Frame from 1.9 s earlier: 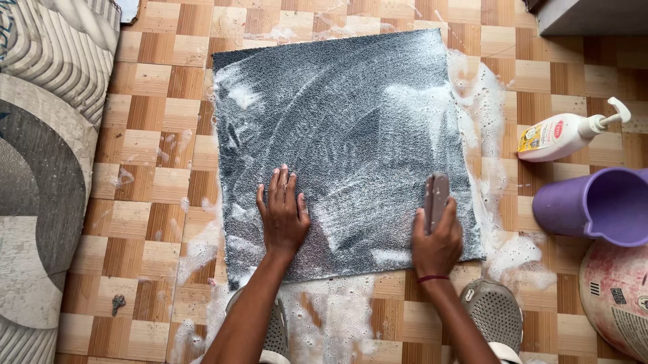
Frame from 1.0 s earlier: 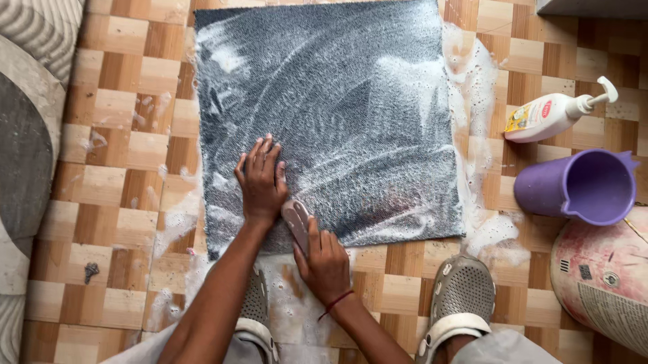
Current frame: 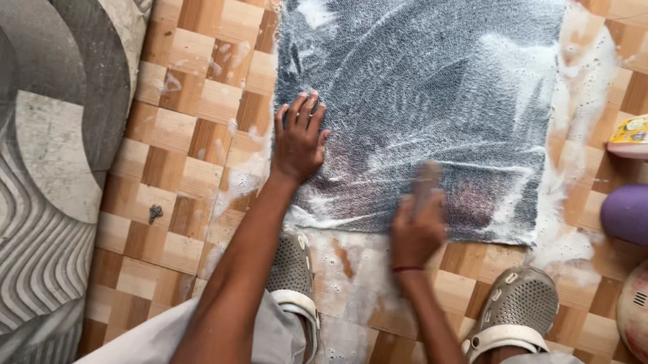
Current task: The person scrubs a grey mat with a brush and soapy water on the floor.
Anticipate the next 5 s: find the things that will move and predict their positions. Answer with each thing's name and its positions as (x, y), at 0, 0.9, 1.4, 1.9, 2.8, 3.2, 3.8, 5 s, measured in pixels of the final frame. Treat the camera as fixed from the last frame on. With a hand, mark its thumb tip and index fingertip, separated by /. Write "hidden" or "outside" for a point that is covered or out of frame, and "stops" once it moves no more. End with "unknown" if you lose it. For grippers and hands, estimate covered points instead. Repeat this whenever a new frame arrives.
brown scrub brush: (425, 188) (546, 142) (562, 112) (499, 86) (539, 33) (296, 27) outside (342, 232)
left hand: (325, 134)/(321, 109) (310, 122)/(317, 113) (282, 119)/(297, 93) (273, 106)/(280, 78) (276, 109)/(285, 80) (268, 98)/(260, 91) (284, 99)/(276, 90) (283, 87)/(274, 75)
right hand: (411, 198)/(438, 189) (508, 138)/(526, 140) (522, 116)/(546, 121) (487, 94)/(504, 65) (521, 36)/(551, 30) (302, 40)/(314, 24) (278, 18)/outside (344, 248)/(359, 227)

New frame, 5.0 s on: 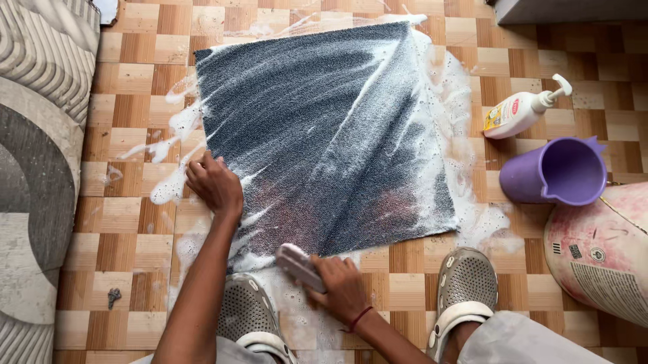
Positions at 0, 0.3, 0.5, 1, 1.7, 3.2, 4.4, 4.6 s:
grey square mat: (324, 144) (330, 148) (324, 149) (316, 141) hidden (317, 158) stops
brown scrub brush: (300, 267) (384, 209) (404, 194) (425, 168) (441, 175) (232, 240) (390, 181) (443, 169)
left hand: (221, 160)/(211, 152) (226, 143)/(202, 158) (230, 143)/(206, 159) (244, 93)/(222, 107) unknown
right hand: (306, 281)/(313, 258) (399, 213)/(383, 208) (420, 201)/(398, 193) (422, 173)/(424, 166) (439, 176)/(443, 171) (243, 260)/(248, 238) (387, 192)/(394, 173) (425, 180)/(446, 163)

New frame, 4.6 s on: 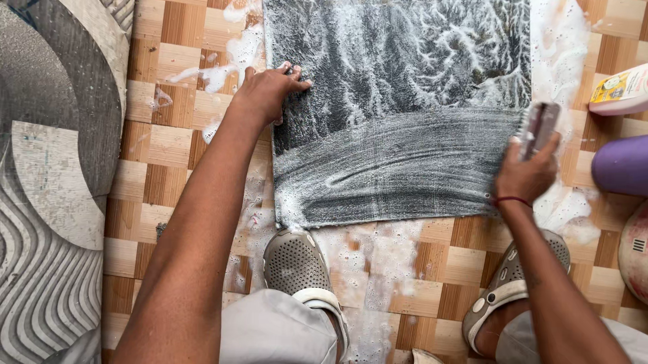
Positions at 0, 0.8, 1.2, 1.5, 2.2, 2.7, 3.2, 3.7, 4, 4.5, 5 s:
brown scrub brush: (539, 131) (543, 94) (338, 120) (328, 144) (284, 100) (547, 50) (271, 55) outside outside outside (352, 158)
left hand: (274, 112)/(309, 86) (266, 109)/(290, 59) (260, 102)/(273, 62) (260, 87)/(265, 69) (253, 98)/(268, 61) (254, 105)/(259, 53) (262, 122)/(259, 46) (269, 129)/(261, 39) (269, 129)/(259, 41) (269, 131)/(259, 41) (260, 125)/(251, 36)
right hand: (509, 142)/(546, 125) (530, 103)/(549, 92) (340, 139)/(350, 115) (334, 160)/(345, 134) (297, 110)/(309, 76) (527, 58)/(550, 57) (279, 77)/(293, 49) outside outside outside (355, 171)/(368, 151)

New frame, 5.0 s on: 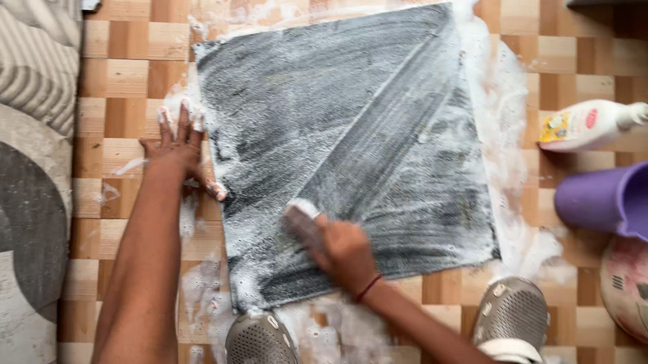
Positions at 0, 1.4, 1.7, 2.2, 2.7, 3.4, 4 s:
brown scrub brush: (305, 226) (269, 326) (283, 273) (394, 224) (379, 248) (494, 233) (311, 271)
left hand: (215, 198)/(200, 115) (253, 206)/(298, 192) (246, 206)/(304, 195) (240, 205)/(304, 190) (260, 202)/(305, 193) (261, 226)/(271, 202) (279, 207)/(292, 187)
right hand: (311, 239)/(321, 218) (285, 335)/(269, 310) (291, 287)/(293, 260) (398, 239)/(407, 217) (372, 268)/(393, 247) (472, 244)/(500, 235) (317, 286)/(327, 257)

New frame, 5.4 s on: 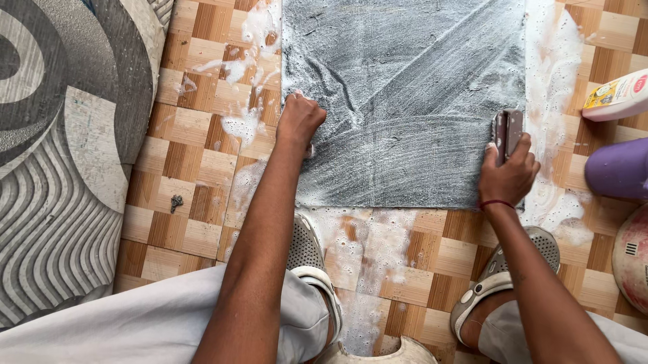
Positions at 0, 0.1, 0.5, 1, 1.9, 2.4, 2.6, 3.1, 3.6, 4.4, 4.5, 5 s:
brown scrub brush: (507, 135) (486, 132) (333, 155) (468, 113) (449, 157) (469, 165) (524, 167) (339, 212) (523, 161) (371, 186) (386, 180) (528, 158)
left hand: (301, 120)/(303, 120) (301, 119)/(303, 120) (293, 112)/(298, 113) (295, 114)/(300, 115) (303, 116)/(305, 115) (300, 130)/(302, 109) (300, 139)/(302, 116) (298, 123)/(304, 100) (299, 128)/(304, 109) (299, 123)/(304, 111) stops
right hand: (491, 149)/(519, 134) (465, 143)/(492, 130) (337, 169)/(349, 145) (457, 127)/(473, 110) (441, 167)/(461, 144) (460, 178)/(477, 160) (508, 176)/(535, 161) (341, 230)/(347, 200) (504, 171)/(534, 156) (370, 206)/(383, 180) (386, 198)/(399, 175) (508, 169)/(541, 158)

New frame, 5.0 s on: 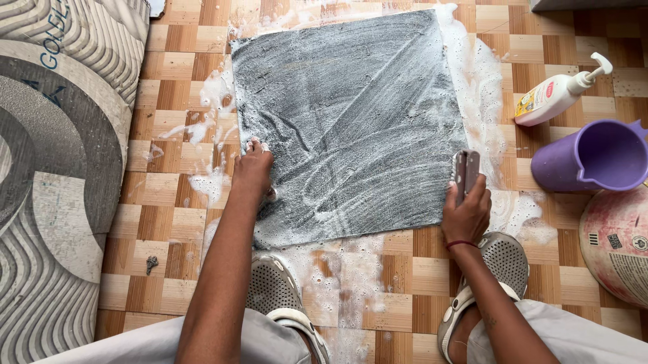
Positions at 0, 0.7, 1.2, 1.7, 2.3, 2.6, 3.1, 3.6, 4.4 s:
brown scrub brush: (466, 175) (325, 221) (458, 175) (297, 246) (444, 184) (302, 238) (378, 192) (412, 174) (427, 176)
left hand: (260, 175)/(265, 165) (261, 179)/(264, 166) (261, 174)/(265, 167) (258, 170)/(259, 152) (257, 175)/(258, 151) (259, 173)/(261, 157) (254, 171)/(257, 152) (256, 166)/(258, 157) (257, 163)/(260, 158)
right hand: (452, 188)/(477, 173) (331, 237)/(337, 214) (442, 190)/(467, 174) (308, 264)/(309, 237) (429, 199)/(452, 180) (310, 257)/(311, 229) (377, 210)/(387, 188) (401, 189)/(421, 175) (418, 190)/(434, 171)

